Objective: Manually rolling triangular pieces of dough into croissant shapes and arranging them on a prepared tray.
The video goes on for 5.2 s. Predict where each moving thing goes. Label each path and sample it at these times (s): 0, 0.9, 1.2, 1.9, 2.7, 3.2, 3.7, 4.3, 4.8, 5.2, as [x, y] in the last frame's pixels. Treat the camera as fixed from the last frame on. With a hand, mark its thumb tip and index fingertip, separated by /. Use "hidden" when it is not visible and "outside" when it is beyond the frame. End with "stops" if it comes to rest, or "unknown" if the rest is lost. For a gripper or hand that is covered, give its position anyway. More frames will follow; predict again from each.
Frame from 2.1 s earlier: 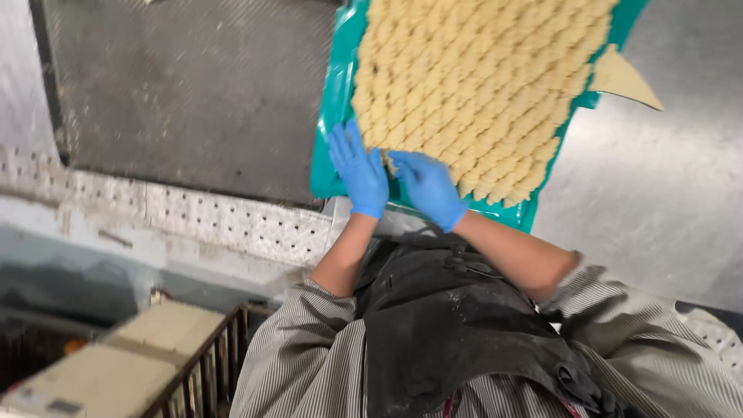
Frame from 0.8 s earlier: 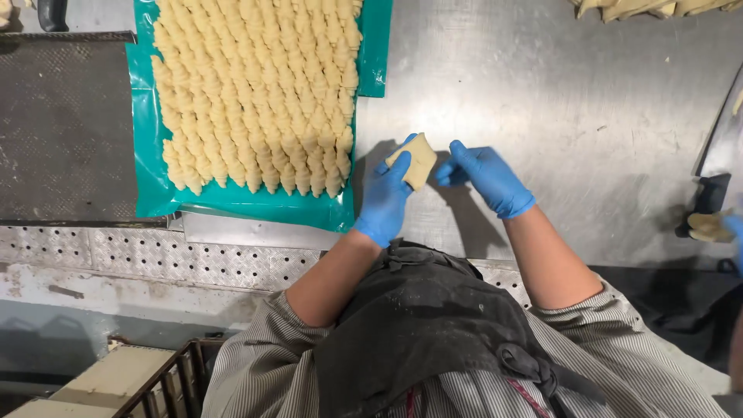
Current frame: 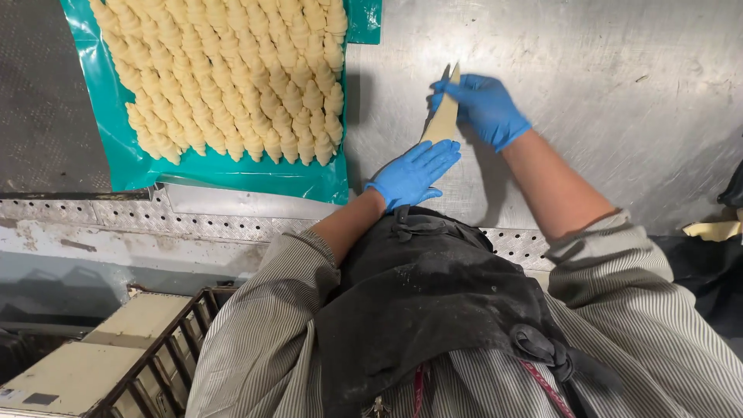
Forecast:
croissant dough triangle: [443, 118] [443, 112] [449, 109] [449, 115] [448, 137] [473, 161] [470, 163] [464, 165] [438, 170] [390, 166]
left hand: [442, 195]/[457, 151] [421, 161]/[425, 155] [421, 175]/[435, 145] [411, 148]/[407, 110] [423, 137]/[431, 124] [424, 163]/[429, 156] [423, 159]/[435, 143] [417, 155]/[427, 144] [411, 146]/[421, 131] [377, 162]/[376, 137]
right hand: [448, 85]/[437, 83] [441, 159]/[439, 146] [431, 191]/[441, 154] [422, 182]/[425, 146] [456, 133]/[444, 109] [484, 150]/[460, 123] [470, 162]/[450, 127] [473, 164]/[453, 125] [451, 164]/[427, 143] [394, 163]/[391, 151]

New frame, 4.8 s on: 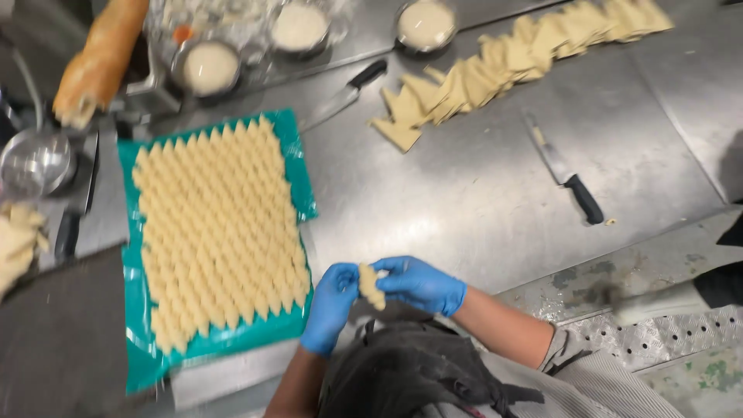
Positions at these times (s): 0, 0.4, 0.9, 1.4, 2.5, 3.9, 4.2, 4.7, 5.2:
croissant dough triangle: [370, 286] [346, 296] [254, 320] [215, 307] hidden hidden hidden hidden hidden
croissant dough triangle: [399, 135] [399, 135] hidden hidden hidden [411, 213] [420, 224] [407, 224] [412, 238]
croissant dough triangle: hidden hidden hidden hidden hidden [408, 214] [422, 221] [474, 181] [490, 176]
left hand: [358, 282]/[362, 270] [340, 303]/[336, 286] [262, 320]/[244, 314] [224, 311]/[204, 306] [250, 323]/[206, 307] [410, 229]/[395, 211] [404, 232]/[407, 223] [389, 235]/[387, 228] [395, 264]/[397, 257]
right hand: [380, 280]/[364, 274] [350, 297]/[347, 291] [342, 295]/[336, 286] [332, 305]/[330, 293] [409, 271]/[406, 266] [419, 225]/[411, 211] [419, 228]/[417, 211] [490, 173]/[497, 161] [417, 221]/[405, 225]

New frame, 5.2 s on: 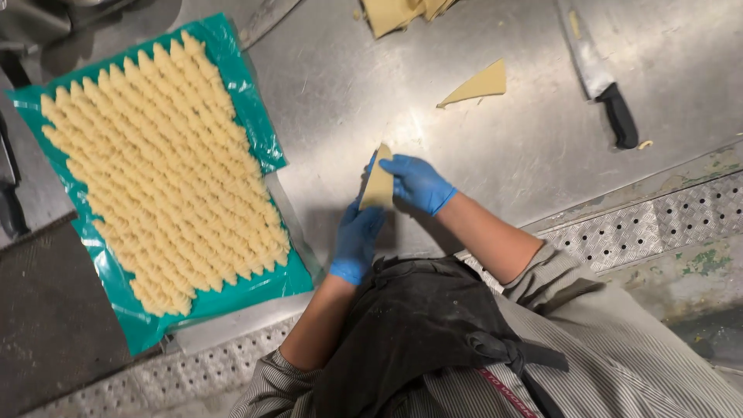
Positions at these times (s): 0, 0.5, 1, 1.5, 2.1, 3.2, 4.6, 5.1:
croissant dough triangle: [378, 182] [379, 200] [371, 188] [377, 187] [372, 177] [371, 202] [385, 216] [373, 227]
left hand: [365, 210]/[368, 199] [409, 253]/[408, 219] [407, 260]/[411, 224] [382, 230]/[382, 223] [383, 236]/[378, 205] [357, 209]/[362, 196] [360, 226]/[362, 214] [358, 226]/[353, 213]
right hand: [385, 160]/[373, 163] [367, 185]/[364, 186] [350, 146]/[351, 143] [393, 226]/[388, 216] [389, 237]/[384, 206] [370, 198]/[356, 191] [387, 223]/[371, 204] [381, 227]/[363, 213]

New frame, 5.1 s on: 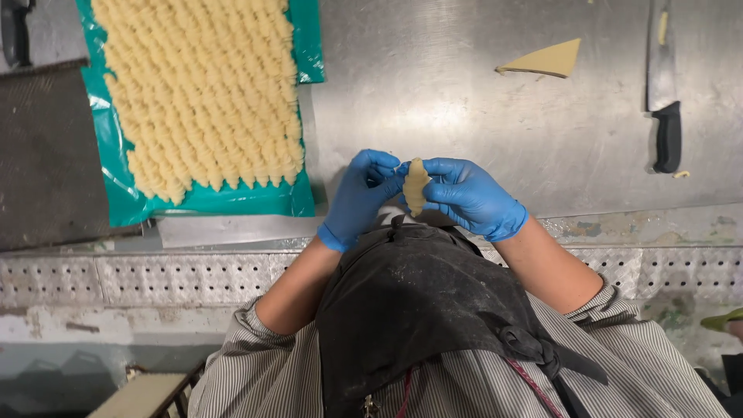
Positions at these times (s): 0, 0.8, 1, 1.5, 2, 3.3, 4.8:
croissant dough triangle: [416, 187] [256, 195] [233, 187] hidden hidden hidden hidden
croissant dough triangle: [548, 60] [548, 60] [548, 60] [548, 60] [548, 60] [468, 88] [479, 104]
left hand: [399, 182]/[397, 167] [202, 185]/[170, 168] [221, 170]/[182, 149] [220, 165]/[172, 148] [199, 174]/[144, 173] [397, 85]/[395, 74] [432, 106]/[458, 118]
right hand: [429, 188]/[409, 170] [257, 200]/[260, 186] [231, 197]/[238, 179] [238, 196]/[230, 187] [519, 79]/[531, 70] [434, 96]/[425, 93] [468, 127]/[459, 118]

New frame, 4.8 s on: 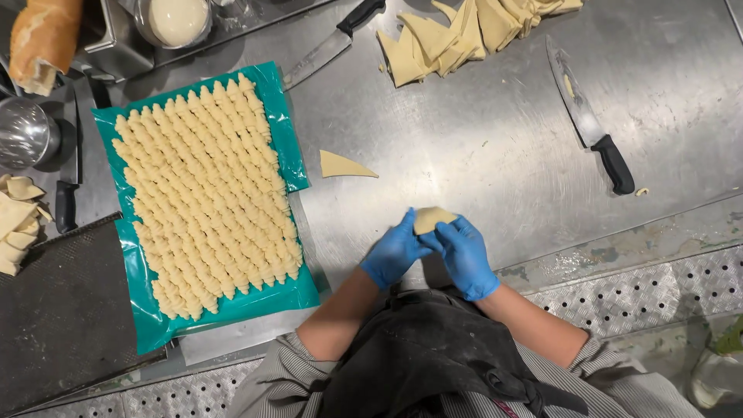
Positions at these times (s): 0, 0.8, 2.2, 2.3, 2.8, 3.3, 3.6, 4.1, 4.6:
croissant dough triangle: [433, 219] [399, 238] [394, 222] [395, 226] [395, 225] [394, 217] [395, 214] [388, 216] [410, 228]
left hand: [411, 211]/[437, 215] [398, 258]/[393, 235] [391, 263]/[399, 245] [394, 263]/[398, 251] [393, 270]/[397, 250] [390, 266]/[391, 241] [373, 238]/[362, 210] [371, 243]/[358, 223] [369, 235]/[372, 220]
right hand: [446, 222]/[437, 215] [391, 220]/[386, 224] [405, 258]/[401, 251] [404, 263]/[406, 256] [404, 280]/[399, 254] [400, 269]/[395, 243] [392, 260]/[386, 234] [386, 221]/[380, 204] [410, 221]/[400, 208]

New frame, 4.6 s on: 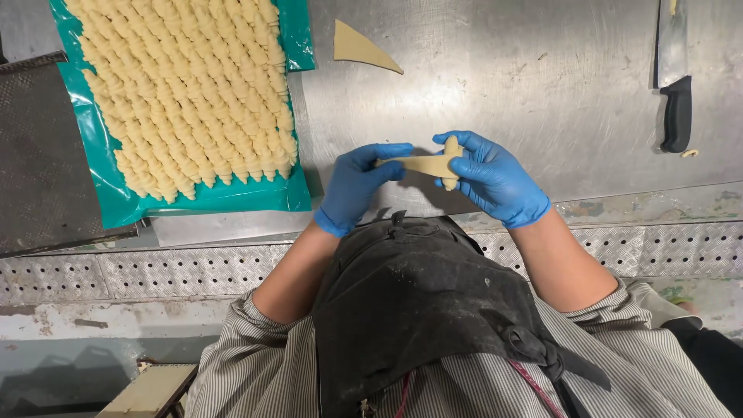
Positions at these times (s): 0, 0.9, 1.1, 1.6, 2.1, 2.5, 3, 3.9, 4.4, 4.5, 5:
croissant dough triangle: [442, 165] [437, 172] [424, 174] [374, 189] [300, 199] [280, 205] [239, 179] hidden hidden hidden hidden
croissant dough triangle: [361, 48] [361, 48] [361, 48] [361, 48] [361, 48] [361, 48] [361, 48] [361, 48] [385, 54] [392, 55] [405, 158]
left hand: [398, 168]/[404, 150] [386, 182]/[393, 166] [389, 185]/[397, 170] [342, 194]/[356, 179] [274, 202]/[281, 190] [268, 200]/[269, 179] [217, 168]/[190, 139] [339, 117]/[334, 81] [351, 49]/[349, 41] [358, 56]/[353, 52] [372, 169]/[384, 166]
right hand: [454, 162]/[441, 141] [443, 175]/[422, 152] [432, 178]/[410, 157] [384, 189]/[367, 167] [306, 202]/[299, 181] [285, 209]/[280, 188] [240, 186]/[248, 173] [410, 163]/[404, 175] [454, 190]/[449, 188] [455, 177]/[446, 177] [414, 143]/[401, 147]

